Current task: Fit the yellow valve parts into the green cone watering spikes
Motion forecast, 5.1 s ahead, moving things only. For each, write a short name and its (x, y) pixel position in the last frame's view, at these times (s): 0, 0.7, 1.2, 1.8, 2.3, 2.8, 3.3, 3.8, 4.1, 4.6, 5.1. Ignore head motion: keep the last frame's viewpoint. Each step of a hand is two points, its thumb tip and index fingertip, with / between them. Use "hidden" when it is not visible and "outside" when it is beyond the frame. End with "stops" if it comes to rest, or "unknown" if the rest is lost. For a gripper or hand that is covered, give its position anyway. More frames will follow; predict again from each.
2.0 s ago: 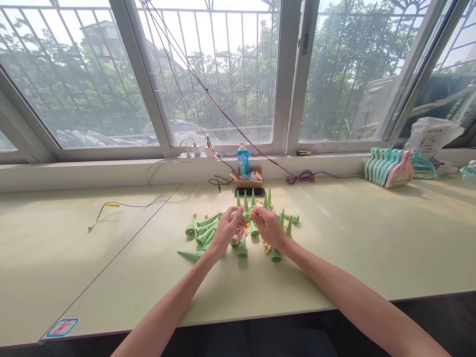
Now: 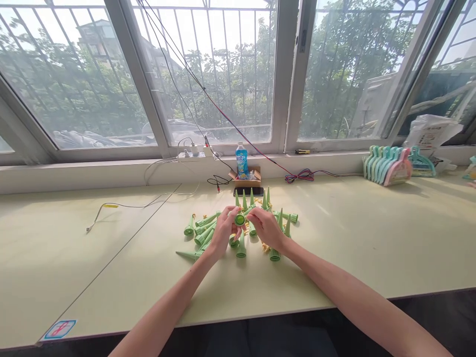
green cone watering spike: (240, 218) (245, 208) (245, 208) (244, 215) (244, 213) (243, 213) (243, 212) (243, 216) (245, 214) (245, 207) (247, 210)
left hand: (239, 208)/(242, 211) (251, 218)/(243, 205) (241, 207)/(240, 210) (245, 208)/(243, 216) (250, 217)/(247, 210) (250, 216)/(245, 206) (236, 204)/(244, 208) (242, 208)/(245, 211) (245, 211)/(244, 207) (250, 219)/(243, 201) (245, 212)/(243, 207)
right hand: (250, 214)/(252, 224) (251, 210)/(260, 222) (252, 209)/(255, 220) (251, 213)/(251, 221) (252, 211)/(259, 222) (252, 211)/(259, 223) (254, 210)/(252, 217) (251, 212)/(250, 220) (251, 212)/(258, 223) stops

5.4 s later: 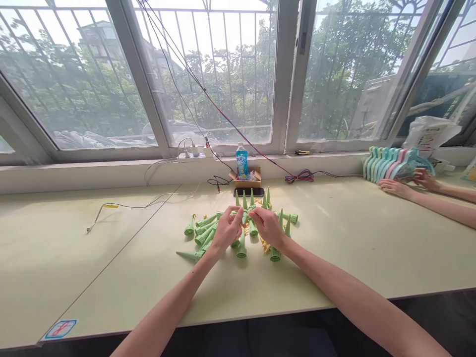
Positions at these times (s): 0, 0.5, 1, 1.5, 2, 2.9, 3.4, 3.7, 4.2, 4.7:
left hand: (245, 209)/(245, 212) (252, 219)/(247, 211) (253, 219)/(248, 211) (239, 207)/(238, 217) (244, 210)/(242, 216) (252, 222)/(246, 203) (246, 209)/(245, 211) (249, 214)/(246, 210) (253, 222)/(248, 211) (248, 215)/(244, 208)

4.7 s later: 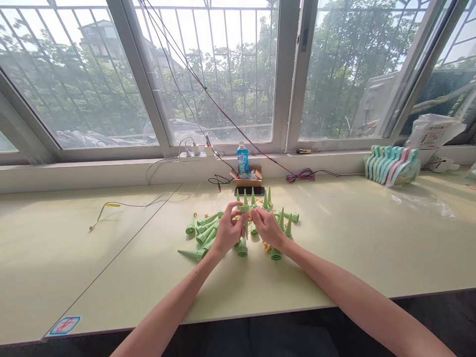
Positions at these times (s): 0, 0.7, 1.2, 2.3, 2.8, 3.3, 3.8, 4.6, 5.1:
left hand: (249, 214)/(245, 207) (254, 221)/(247, 201) (252, 224)/(248, 202) (247, 214)/(247, 204) (247, 214)/(247, 204) (249, 213)/(247, 203) (249, 211)/(254, 218) (249, 213)/(255, 214) (246, 210)/(254, 214)

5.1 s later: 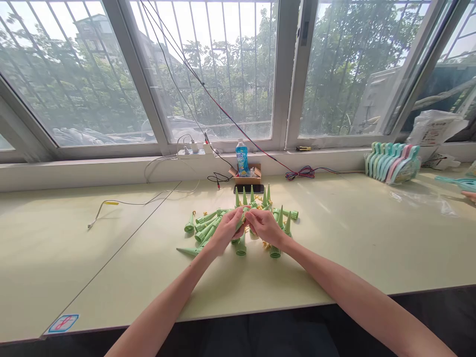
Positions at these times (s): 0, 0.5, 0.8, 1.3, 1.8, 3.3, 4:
small yellow valve part: hidden hidden hidden hidden hidden (247, 214) (256, 207)
left hand: (245, 208)/(253, 212) (245, 207)/(249, 208) (243, 206)/(240, 207) (241, 207)/(239, 209) (243, 208)/(240, 210) (242, 208)/(240, 210) (247, 214)/(245, 215)
right hand: (246, 212)/(253, 227) (247, 211)/(251, 223) (252, 205)/(257, 216) (248, 222)/(246, 219) (249, 227)/(245, 230) (250, 217)/(252, 221) (257, 209)/(260, 213)

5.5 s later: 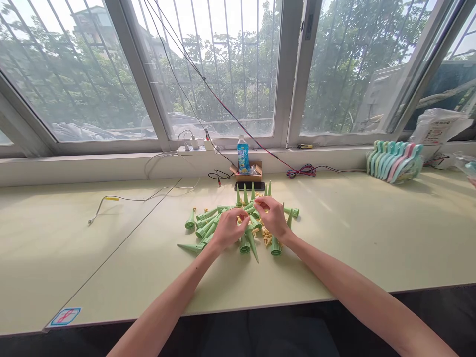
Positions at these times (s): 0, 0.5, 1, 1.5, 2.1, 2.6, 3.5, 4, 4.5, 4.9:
green cone watering spike: (250, 238) (251, 240) (246, 225) (244, 222) (243, 223) (239, 220) (242, 214) stops
small yellow valve part: (255, 201) (254, 202) (253, 202) (250, 205) (246, 209) (246, 209) (248, 207) (249, 206) (247, 210) (248, 206)
left hand: (249, 218)/(250, 220) (252, 225)/(255, 225) (243, 211)/(248, 212) (240, 206)/(243, 206) (242, 206)/(243, 208) (240, 205)/(240, 208) (249, 214)/(248, 206) stops
right hand: (256, 204)/(253, 203) (254, 205)/(251, 205) (254, 204)/(252, 206) (253, 205)/(252, 209) (247, 210)/(247, 213) (246, 213)/(245, 213) (250, 206)/(261, 221) (250, 206)/(262, 221) (248, 209)/(252, 218) (250, 206)/(262, 222)

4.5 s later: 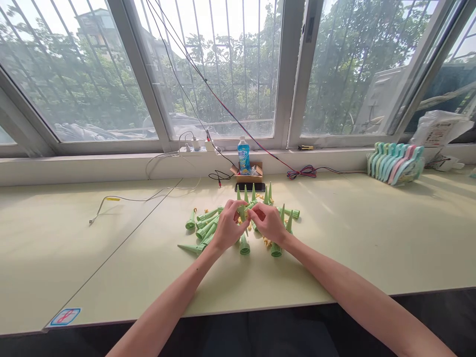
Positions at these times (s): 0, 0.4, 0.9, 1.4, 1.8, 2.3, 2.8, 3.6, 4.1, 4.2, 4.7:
right hand: (249, 210)/(252, 219) (250, 207)/(263, 223) (249, 211)/(251, 216) (250, 209)/(254, 218) (249, 211)/(253, 219) (248, 213)/(250, 214) (250, 208)/(258, 223) (249, 209)/(258, 221) (249, 211)/(255, 220) (250, 209)/(258, 222) (248, 213)/(251, 217)

